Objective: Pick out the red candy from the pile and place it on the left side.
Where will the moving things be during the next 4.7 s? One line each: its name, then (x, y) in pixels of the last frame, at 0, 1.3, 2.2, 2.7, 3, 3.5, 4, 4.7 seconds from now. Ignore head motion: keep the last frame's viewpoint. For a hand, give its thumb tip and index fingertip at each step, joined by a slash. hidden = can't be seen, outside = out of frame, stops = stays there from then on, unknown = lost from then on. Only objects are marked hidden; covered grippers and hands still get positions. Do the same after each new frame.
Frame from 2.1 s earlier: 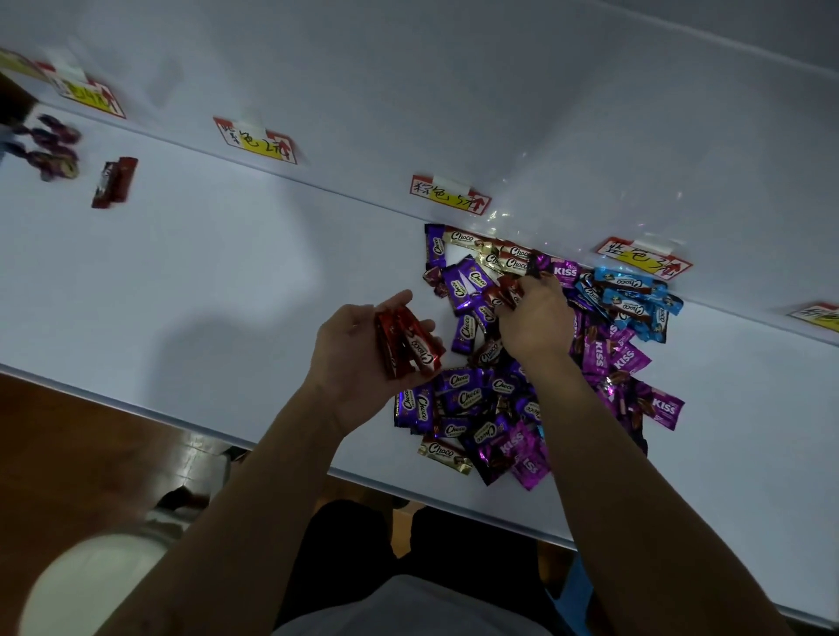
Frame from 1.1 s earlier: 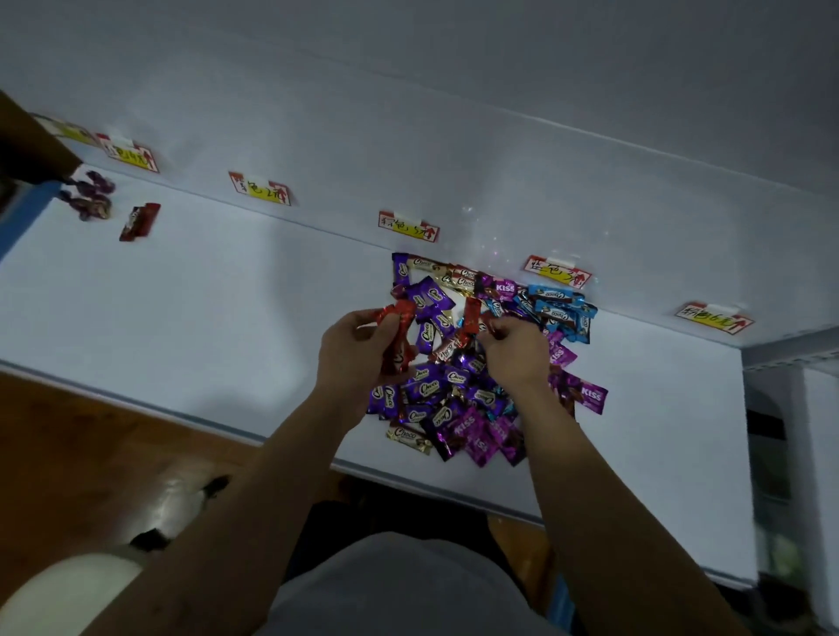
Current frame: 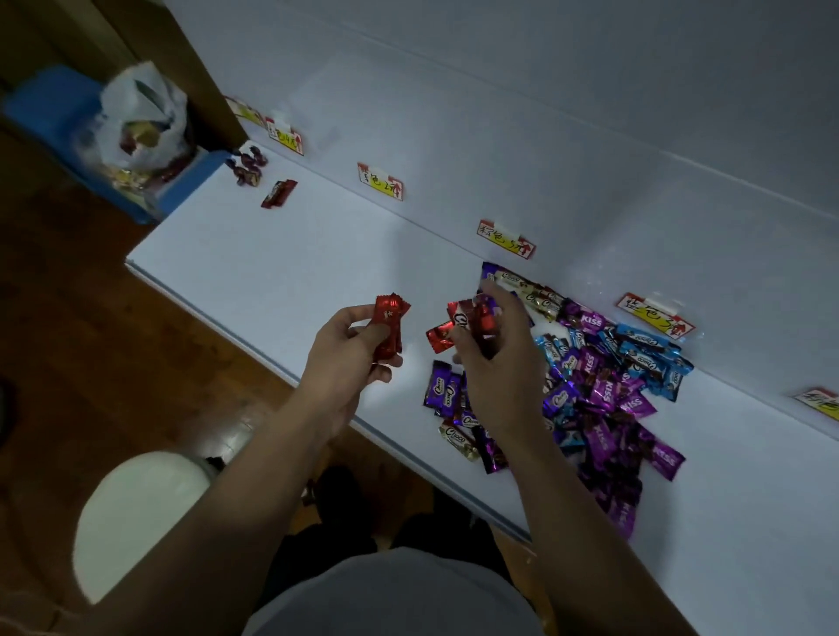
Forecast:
stack of red candy bars: (388, 327) (190, 229) (258, 200) (266, 195) stops
bunch of red candy bars: (464, 324) (246, 224) (284, 213) (281, 197) (272, 204) stops
left hand: (383, 322)/(383, 310) (167, 216)/(156, 201) (235, 189)/(243, 179) (248, 192)/(257, 173) (223, 172)/(237, 161) (290, 226)/(317, 213) (416, 379)/(433, 354) (446, 383)/(461, 347)
right hand: (455, 322)/(476, 284) (215, 206)/(223, 201) (259, 191)/(274, 191) (255, 182)/(280, 160) (246, 179)/(273, 155) (316, 262)/(352, 249) (449, 439)/(474, 430) (493, 361)/(506, 343)

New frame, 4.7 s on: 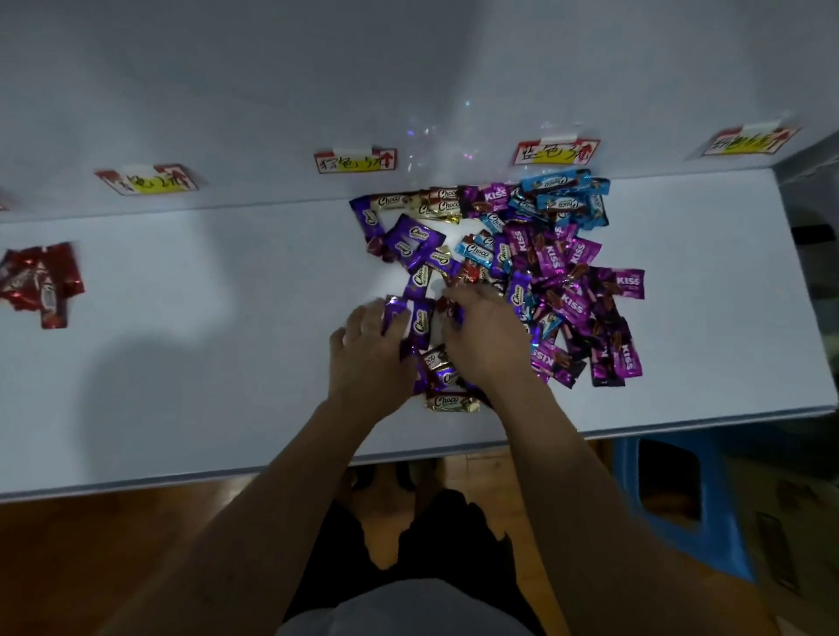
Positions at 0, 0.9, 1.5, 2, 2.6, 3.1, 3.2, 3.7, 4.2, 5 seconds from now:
red Choco candy bar: hidden (434, 314) (473, 321) (440, 414) (490, 392) (526, 369) (506, 366) (527, 352) (495, 349) (416, 293)
red Choco candy bar: hidden hidden hidden (401, 378) (451, 400) (436, 356) (441, 360) (412, 335) (392, 316) (377, 277)
left hand: (412, 359)/(402, 312) (397, 353)/(393, 342) (410, 347)/(412, 355) (404, 382)/(400, 387) (443, 408)/(444, 404) (429, 365)/(423, 366) (435, 365)/(429, 366) (414, 350)/(409, 343) (396, 329)/(390, 321) (372, 275)/(371, 278)
right hand: (447, 308)/(445, 280) (430, 325)/(454, 296) (464, 318)/(473, 319) (446, 425)/(442, 414) (489, 406)/(489, 393) (532, 377)/(528, 367) (510, 375)/(509, 360) (535, 364)/(534, 351) (500, 359)/(498, 358) (425, 300)/(429, 285)

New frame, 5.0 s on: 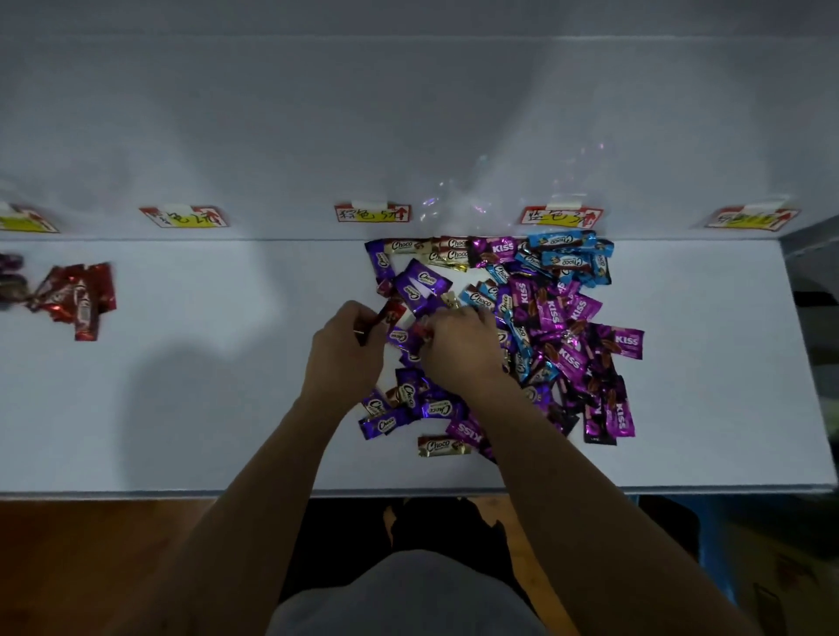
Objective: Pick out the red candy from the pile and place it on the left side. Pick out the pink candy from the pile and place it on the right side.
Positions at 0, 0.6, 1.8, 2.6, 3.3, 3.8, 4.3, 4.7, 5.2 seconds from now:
red Choco candy bar: (421, 333) (419, 327) (194, 326) (106, 330) stops
red Choco candy bar: (384, 316) (386, 301) (159, 339) (94, 328) (72, 347) stops
left hand: (378, 319)/(377, 321) (373, 300)/(373, 289) (95, 357)/(101, 337) (52, 363)/(29, 340) (318, 352)/(325, 318) (522, 434)/(507, 411) (525, 461)/(531, 418) (526, 442)/(527, 423) (559, 410)/(540, 404)
right hand: (427, 343)/(433, 327) (418, 335)/(422, 319) (150, 329)/(160, 340) (71, 349)/(87, 315) (384, 383)/(404, 341) (562, 458)/(567, 421) (609, 443)/(608, 418) (613, 411)/(630, 396) (623, 422)/(630, 433)

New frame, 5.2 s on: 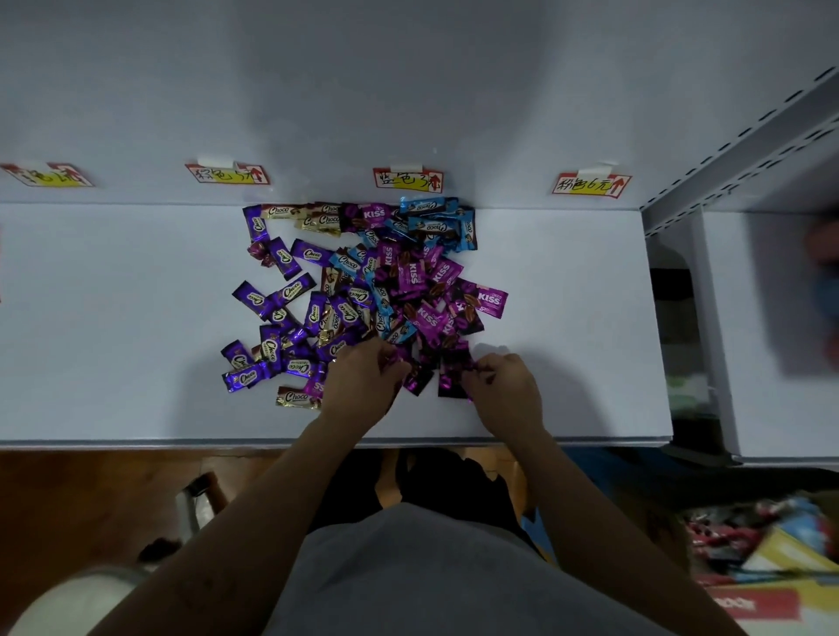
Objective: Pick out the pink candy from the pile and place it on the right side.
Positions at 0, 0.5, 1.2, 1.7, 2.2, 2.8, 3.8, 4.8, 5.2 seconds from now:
bunch of pink KISS candies: (460, 372) (446, 368) (448, 360) (468, 377) (459, 380) (389, 384) (318, 384) (218, 389) (209, 357)
left hand: (405, 360)/(393, 356) (413, 386)/(420, 373) (413, 370)/(428, 346) (397, 377)/(408, 355) (408, 363)/(398, 352) (352, 351)/(362, 364) (274, 406)/(268, 368) (149, 384)/(155, 367) (138, 348)/(143, 341)
right hand: (470, 373)/(477, 384) (449, 383)/(460, 351) (445, 372)/(474, 345) (457, 374)/(462, 365) (441, 379)/(443, 375) (360, 376)/(359, 373) (288, 374)/(289, 384) (163, 391)/(157, 389) (171, 345)/(170, 345)

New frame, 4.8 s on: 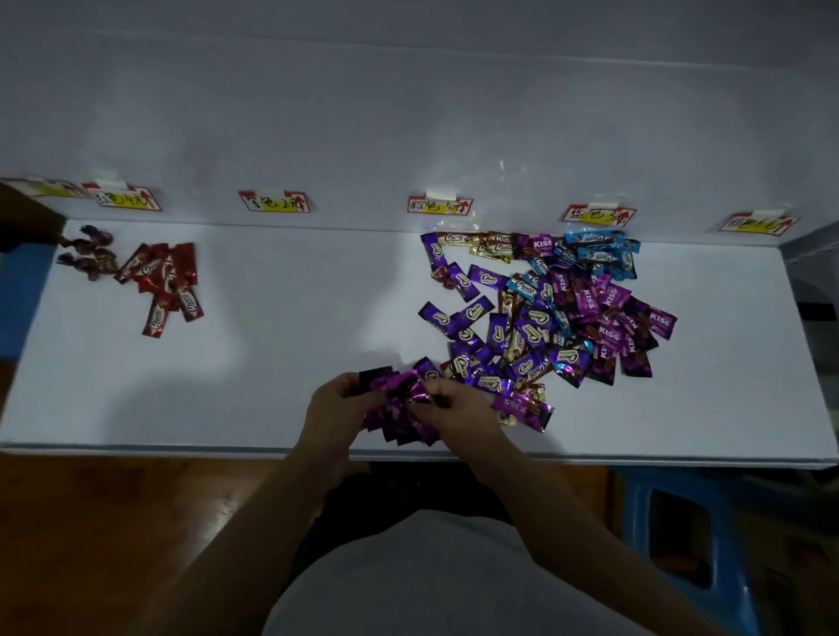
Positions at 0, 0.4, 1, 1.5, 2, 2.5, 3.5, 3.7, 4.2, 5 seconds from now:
bunch of pink KISS candies: (400, 403) (393, 371) (346, 363) (299, 299) (292, 281) (282, 284) stops
bunch of purple Choco candies: hidden hidden hidden hidden (442, 373) (442, 373) (442, 373) (454, 365) (459, 367) (387, 364)
purple Choco candy bar: hidden hidden hidden hidden hidden hidden (522, 385) (522, 385) (512, 385) (464, 364)
left hand: (393, 395)/(388, 378) (390, 360)/(380, 354) (264, 349)/(265, 336) (247, 294)/(255, 276) (251, 282)/(260, 264) (405, 356)/(409, 337) (464, 397)/(464, 362) (475, 398)/(474, 358) (462, 386)/(454, 341) (396, 367)/(373, 389)
right hand: (411, 401)/(403, 399) (423, 358)/(416, 358) (332, 345)/(340, 338) (288, 292)/(291, 287) (289, 298)/(310, 269) (450, 404)/(464, 390) (537, 409)/(543, 376) (536, 407)/(544, 380) (496, 406)/(506, 369) (460, 367)/(471, 359)

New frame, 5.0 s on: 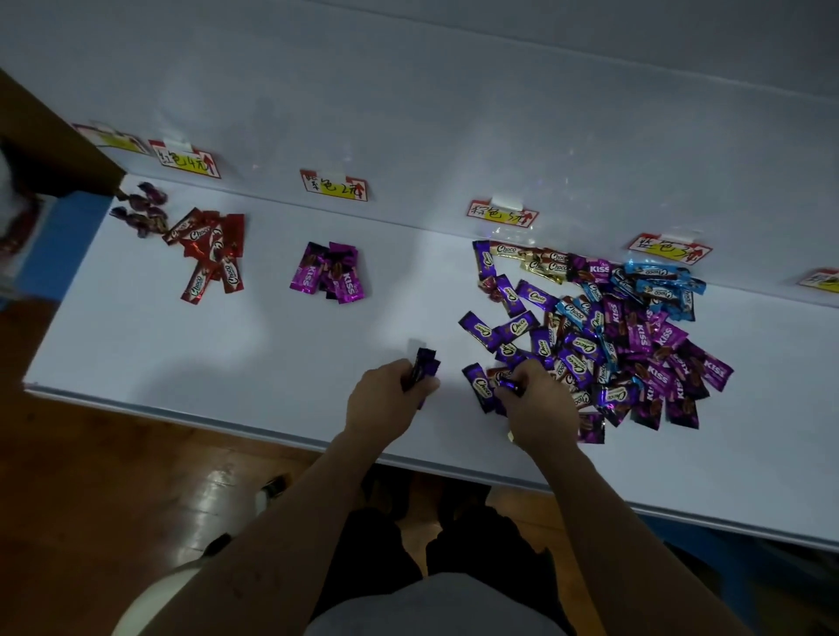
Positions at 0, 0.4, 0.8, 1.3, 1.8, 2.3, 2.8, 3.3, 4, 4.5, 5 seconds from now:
bunch of pink KISS candies: (328, 271) (328, 271) (328, 271) (328, 271) (324, 263) (394, 292) (430, 306) (438, 309) (436, 346) (486, 343) (678, 381)
bunch of purple Choco candies: (422, 370) (419, 362) (436, 366) (322, 328) (262, 299) (297, 287) (348, 257) stops
purple Choco candy bar: (509, 386) (443, 383) (446, 375) (317, 334) (255, 296) (299, 287) (354, 263) stops
left hand: (433, 375)/(406, 394) (415, 365)/(424, 380) (442, 368)/(449, 386) (317, 324)/(332, 340) (256, 293)/(269, 307) (302, 291)/(296, 314) (343, 272)/(324, 246) (451, 334)/(426, 287) (448, 352)/(430, 323) (508, 355)/(498, 320) (701, 352)/(678, 367)
right hand: (498, 386)/(512, 379) (455, 374)/(457, 375) (446, 368)/(448, 369) (390, 342)/(394, 337) (313, 266)/(347, 237) (374, 306)/(377, 285) (402, 326)/(421, 291) (477, 372)/(503, 342) (486, 396)/(508, 359) (504, 348)/(509, 359) (736, 388)/(720, 387)

